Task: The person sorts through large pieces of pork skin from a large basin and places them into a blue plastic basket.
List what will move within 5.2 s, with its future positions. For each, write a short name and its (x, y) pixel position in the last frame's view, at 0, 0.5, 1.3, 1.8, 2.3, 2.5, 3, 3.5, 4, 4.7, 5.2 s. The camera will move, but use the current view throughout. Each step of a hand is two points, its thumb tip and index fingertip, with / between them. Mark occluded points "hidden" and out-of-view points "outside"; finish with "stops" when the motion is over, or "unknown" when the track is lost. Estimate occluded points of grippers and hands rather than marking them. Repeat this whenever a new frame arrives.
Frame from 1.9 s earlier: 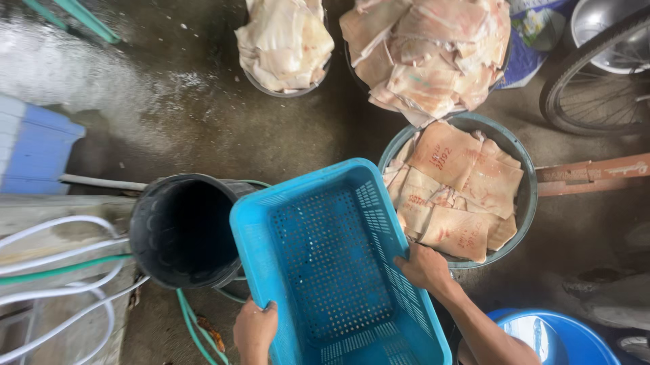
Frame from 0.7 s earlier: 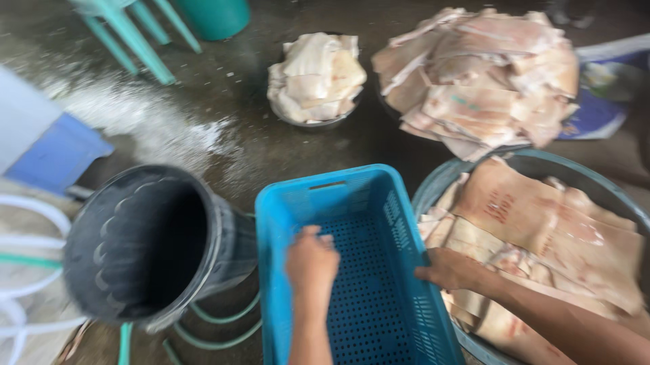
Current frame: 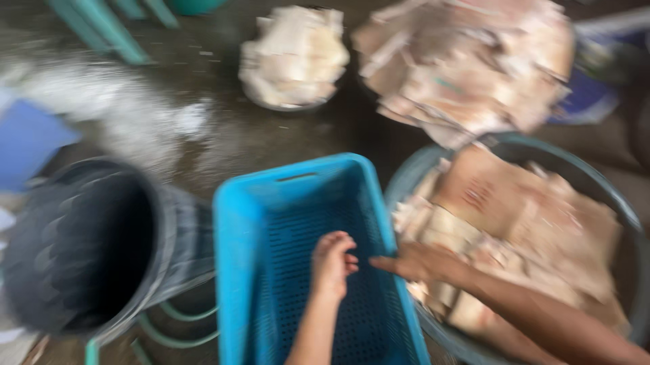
blue plastic basket: (315, 274) (319, 260) (321, 261) (322, 261) (319, 256) stops
square pork skin with red stamp: (485, 193) (485, 193) (485, 193) (485, 193) (485, 193) (482, 173) (497, 168) (429, 220) (431, 229) (423, 226) (404, 237)
square pale pork skin: (564, 238) (564, 238) (564, 238) (564, 238) (564, 238) (564, 238) (564, 238) (564, 238) (563, 210) (599, 199) (440, 249)
left hand: (350, 241)/(344, 234) (346, 228)/(347, 228) (355, 229)/(360, 230) (354, 229)/(359, 229) (352, 226)/(355, 227) (352, 227)/(355, 229) (370, 231)/(378, 227) (404, 248)/(410, 215) (421, 242)/(420, 221) (402, 229)/(416, 213) (381, 243)/(416, 232)
right hand: (374, 260)/(406, 275) (377, 250)/(412, 271) (379, 255)/(409, 270) (378, 255)/(405, 266) (480, 216)/(482, 185) (486, 202)/(484, 180) (535, 167)/(518, 153) (494, 226)/(470, 209) (516, 229)/(521, 205) outside (452, 171)/(443, 167)

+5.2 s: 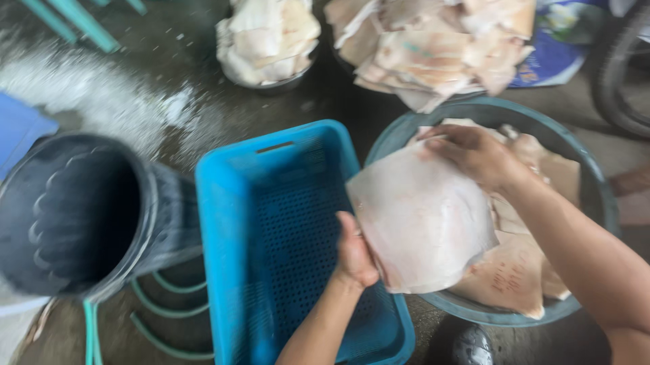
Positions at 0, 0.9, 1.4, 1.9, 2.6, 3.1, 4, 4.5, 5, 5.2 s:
square pork skin with red stamp: (394, 206) (356, 226) (363, 224) (369, 222) (369, 222) (369, 222) (369, 222) (369, 222) (369, 222) hidden
square pale pork skin: (421, 218) (299, 205) (308, 208) stops
pork skin with pink meaty underside: hidden (564, 174) (545, 189) (565, 167) (477, 171) (449, 182) (380, 137) (381, 227) (383, 297) (383, 297)
stamped pinkish pork skin: hidden hidden hidden (532, 205) (534, 195) (550, 171) (421, 186) (314, 256) (365, 255) (365, 255)
left hand: (365, 212)/(399, 204) (265, 219)/(236, 206) (377, 206)/(375, 191) (434, 199)/(435, 192) (450, 173)/(445, 158) (430, 179)/(428, 170) (405, 187)/(412, 168) (271, 248)/(260, 226) (305, 245)/(307, 244) (396, 228)/(398, 230)
right hand: (430, 142)/(422, 140) (323, 185)/(318, 143) (501, 203)/(508, 195) (557, 166)/(568, 171) (534, 237)/(512, 202) (559, 160)/(557, 153) (461, 164)/(419, 169) (352, 244)/(350, 235) (410, 217)/(412, 224) (455, 232)/(453, 215)

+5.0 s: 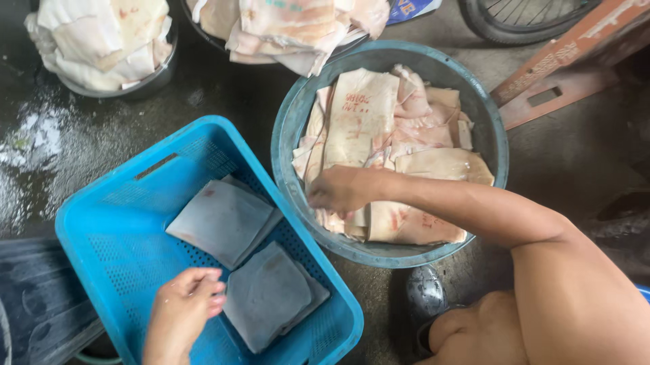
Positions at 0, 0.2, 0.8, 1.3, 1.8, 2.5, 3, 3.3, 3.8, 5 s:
stamped pork skin with red smear: (416, 223) (416, 223) (421, 222) (390, 152) (337, 146) (344, 140) (321, 123) (323, 133) (295, 104) hidden
large tan pork skin: (445, 167) (445, 167) (445, 167) (445, 167) (438, 182) (404, 143) (378, 156) (387, 143) (372, 145) (221, 230)
left hand: (215, 276)/(220, 272) (304, 222)/(309, 221) (355, 171)/(352, 168) (338, 136)/(363, 137) (330, 141)/(324, 132) (322, 134)/(334, 124) (316, 138)/(335, 128) (352, 157)/(349, 130) (323, 140)/(308, 103) (256, 158)/(255, 146)
right hand: (317, 203)/(323, 207) (371, 195)/(365, 178) (397, 214)/(387, 211) (413, 141)/(437, 131) (417, 210)/(403, 167) (413, 100)/(396, 94) (389, 98)/(381, 103) (397, 96)/(388, 90) (386, 114)/(360, 110) (361, 124)/(354, 114)

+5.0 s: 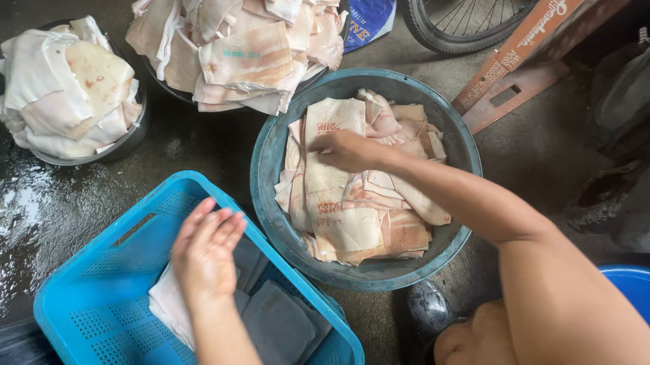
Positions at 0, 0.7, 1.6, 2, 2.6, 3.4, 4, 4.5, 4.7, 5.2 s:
narrow pale pork skin: (425, 201) (420, 196) (415, 192) (415, 165) (321, 189) (290, 173) (297, 145) (309, 180) (284, 182) (292, 196)
folded pale pork skin: (374, 190) (374, 190) (374, 190) (374, 190) (398, 188) (391, 159) (335, 186) (354, 196) (330, 186) (324, 198)
white pork skin strip: hidden hidden hidden hidden hidden (397, 186) (397, 186) (397, 186) (397, 186) (385, 179)
left hand: (211, 216)/(210, 202) (306, 182)/(302, 175) (308, 179)/(307, 172) (313, 172)/(310, 168) (309, 180)/(311, 175) (292, 176)/(287, 164) (296, 185)/(314, 166) (335, 188)/(328, 167) (309, 187)/(305, 173) (307, 199)/(301, 197)
right hand: (318, 159)/(311, 149) (400, 204)/(395, 160) (394, 182)/(383, 167) (412, 135)/(400, 124) (360, 179)/(347, 153) (395, 137)/(387, 127) (334, 179)/(316, 175) (331, 146)/(323, 125) (359, 174)/(357, 163) (389, 204)/(368, 167)

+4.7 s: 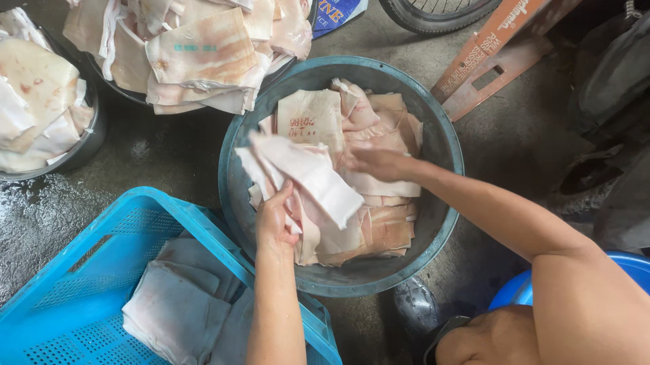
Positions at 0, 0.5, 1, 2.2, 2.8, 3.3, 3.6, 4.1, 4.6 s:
narrow pale pork skin: (264, 177) (277, 188) (275, 192) (183, 212) (181, 313) hidden hidden hidden hidden
folded pale pork skin: (315, 180) (311, 190) (309, 190) (262, 247) (185, 291) (164, 294) stops
white pork skin strip: (386, 185) (374, 171) (388, 113) (222, 194) (154, 276) (206, 319) stops
small pale pork skin strip: hidden hidden hidden hidden (303, 148) (278, 146) (271, 166) (287, 188) (292, 182)
red-blotched pork skin: hidden hidden (372, 157) (372, 157) (372, 157) (372, 157) (372, 157) (370, 155) (375, 107)
left hand: (290, 184)/(287, 167) (292, 193)/(286, 189) (289, 191)/(282, 182) (212, 251)/(193, 213) (130, 313)/(100, 310) (264, 190)/(265, 180) (281, 163)/(287, 164) (262, 165)/(265, 159) (274, 161)/(279, 155)
right hand: (346, 166)/(344, 152) (379, 195)/(357, 156) (385, 111)/(384, 120) (195, 181)/(199, 171) (134, 272)/(138, 242) (296, 154)/(295, 141) (293, 183)/(292, 180) (356, 187)/(349, 164) (368, 99)/(370, 100)

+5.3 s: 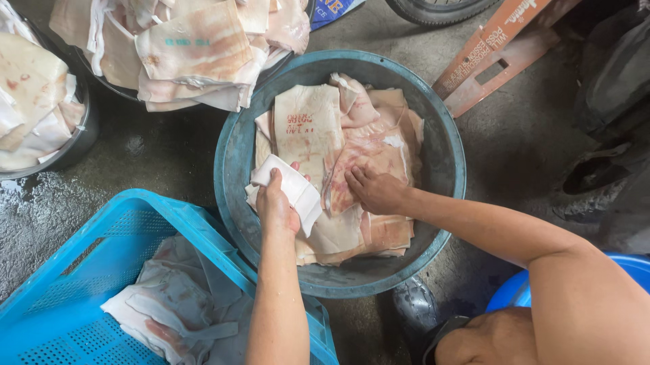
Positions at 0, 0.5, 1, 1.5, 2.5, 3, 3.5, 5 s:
small pale pork skin strip: (291, 190) (288, 187) (269, 178) (286, 176) (224, 334) (224, 334) hidden hidden
red-blotched pork skin: (371, 167) (371, 121) (339, 154) (337, 182) hidden hidden hidden hidden
striped pinkish pork skin: hidden (369, 182) hidden hidden (378, 159) (382, 136) (302, 184) (296, 210)
left hand: (274, 170)/(278, 163) (273, 167)/(278, 160) (239, 158)/(250, 144) (286, 175)/(272, 146) (271, 192)/(274, 184) (277, 183)/(271, 170) (276, 196)/(283, 182) (273, 206)/(277, 193)
right hand: (362, 204)/(349, 171) (375, 124)/(369, 117) (351, 154)/(349, 153) (316, 136)/(294, 140) (361, 187)/(349, 156) (374, 128)/(365, 119) (298, 123)/(283, 112) (358, 132)/(357, 128)

